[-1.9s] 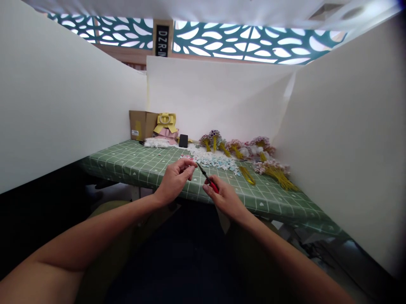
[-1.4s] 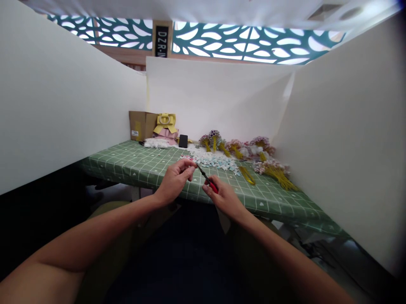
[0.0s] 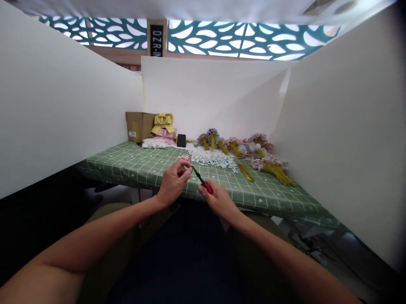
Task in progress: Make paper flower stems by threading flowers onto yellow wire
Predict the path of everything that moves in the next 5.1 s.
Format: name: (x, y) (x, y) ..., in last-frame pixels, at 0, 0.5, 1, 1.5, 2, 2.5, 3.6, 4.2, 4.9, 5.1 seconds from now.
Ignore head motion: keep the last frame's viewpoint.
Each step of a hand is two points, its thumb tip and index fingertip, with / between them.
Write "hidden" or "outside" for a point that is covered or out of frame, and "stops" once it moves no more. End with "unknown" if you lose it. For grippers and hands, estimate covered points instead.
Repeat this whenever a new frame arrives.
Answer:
red-handled pliers: (204, 182) (205, 178) (214, 175) (212, 178) (207, 179) stops
yellow wire with white paper flower: hidden (169, 218) (162, 209) (162, 208) (148, 184) (135, 177) hidden (164, 214) (165, 208) (156, 200)
right hand: (198, 186)/(206, 194) (204, 185)/(206, 184) (210, 181)/(210, 176) (207, 185)/(210, 182) (202, 183)/(208, 190) (200, 184)/(199, 193) (207, 184)/(208, 182) (207, 181)/(208, 178) (206, 183)/(210, 184) (203, 183)/(210, 190)

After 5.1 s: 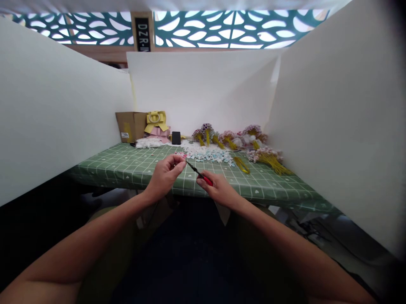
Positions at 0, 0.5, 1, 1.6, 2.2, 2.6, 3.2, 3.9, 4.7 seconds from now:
yellow wire with white paper flower: (148, 202) (127, 185) (151, 215) (158, 207) (161, 217) hidden hidden (169, 211) (168, 208)
left hand: (186, 163)/(184, 165) (182, 167)/(182, 168) (186, 166)/(180, 169) (186, 163)/(183, 166) (193, 180)/(188, 180) (189, 170)/(184, 174) (186, 167)/(183, 170) (190, 169)/(185, 171) (191, 173)/(187, 174)
right hand: (197, 180)/(204, 186) (192, 183)/(200, 193) (203, 179)/(203, 175) (196, 181)/(199, 176) (208, 180)/(205, 168) (202, 181)/(202, 170) (192, 185)/(193, 182) (201, 181)/(201, 169) (206, 181)/(204, 169)

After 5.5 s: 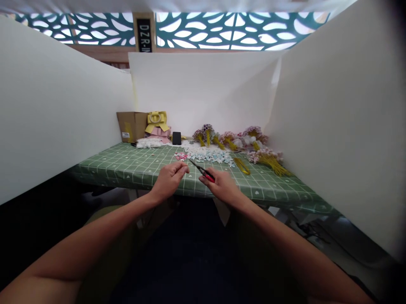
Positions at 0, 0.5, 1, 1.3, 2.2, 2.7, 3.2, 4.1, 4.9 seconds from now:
red-handled pliers: (204, 172) (203, 174) (203, 174) (203, 175) (216, 166) (216, 167) (215, 167) (212, 172) (220, 171)
left hand: (187, 167)/(189, 174) (187, 167)/(190, 172) (187, 168)/(191, 172) (189, 169)/(192, 174) (185, 171)/(185, 176) (184, 169)/(184, 174) (184, 169)/(185, 174) (184, 169)/(183, 174) (196, 180)/(193, 185)
right hand: (200, 177)/(206, 180) (197, 179)/(204, 184) (197, 178)/(206, 185) (197, 179)/(207, 186) (211, 166)/(211, 174) (210, 167)/(211, 175) (209, 167)/(210, 175) (208, 176)/(210, 174) (215, 186)/(210, 187)

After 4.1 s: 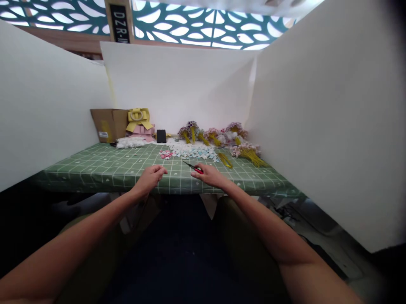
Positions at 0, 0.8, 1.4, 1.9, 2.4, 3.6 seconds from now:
yellow wire with white paper flower: hidden (183, 180) (187, 189) (185, 188) (183, 180) hidden
left hand: (167, 168)/(166, 173) (179, 179)/(178, 184) (180, 177)/(177, 183) (180, 171)/(174, 181) (174, 166)/(174, 169) (174, 167)/(172, 171)
right hand: (192, 173)/(194, 171) (199, 183)/(195, 184) (206, 200)/(207, 205) (205, 201)/(206, 209) (204, 198)/(204, 206) (222, 180)/(218, 181)

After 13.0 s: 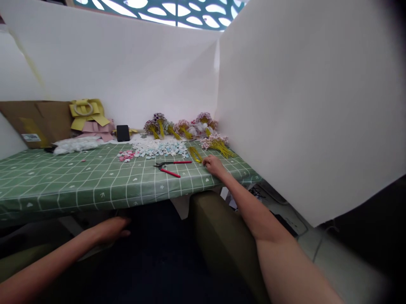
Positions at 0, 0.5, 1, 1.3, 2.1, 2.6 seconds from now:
right hand: (208, 163)/(203, 166) (204, 177)/(207, 177) (212, 170)/(212, 173) (201, 166)/(204, 170) (151, 231)/(159, 238) (151, 230)/(159, 237)

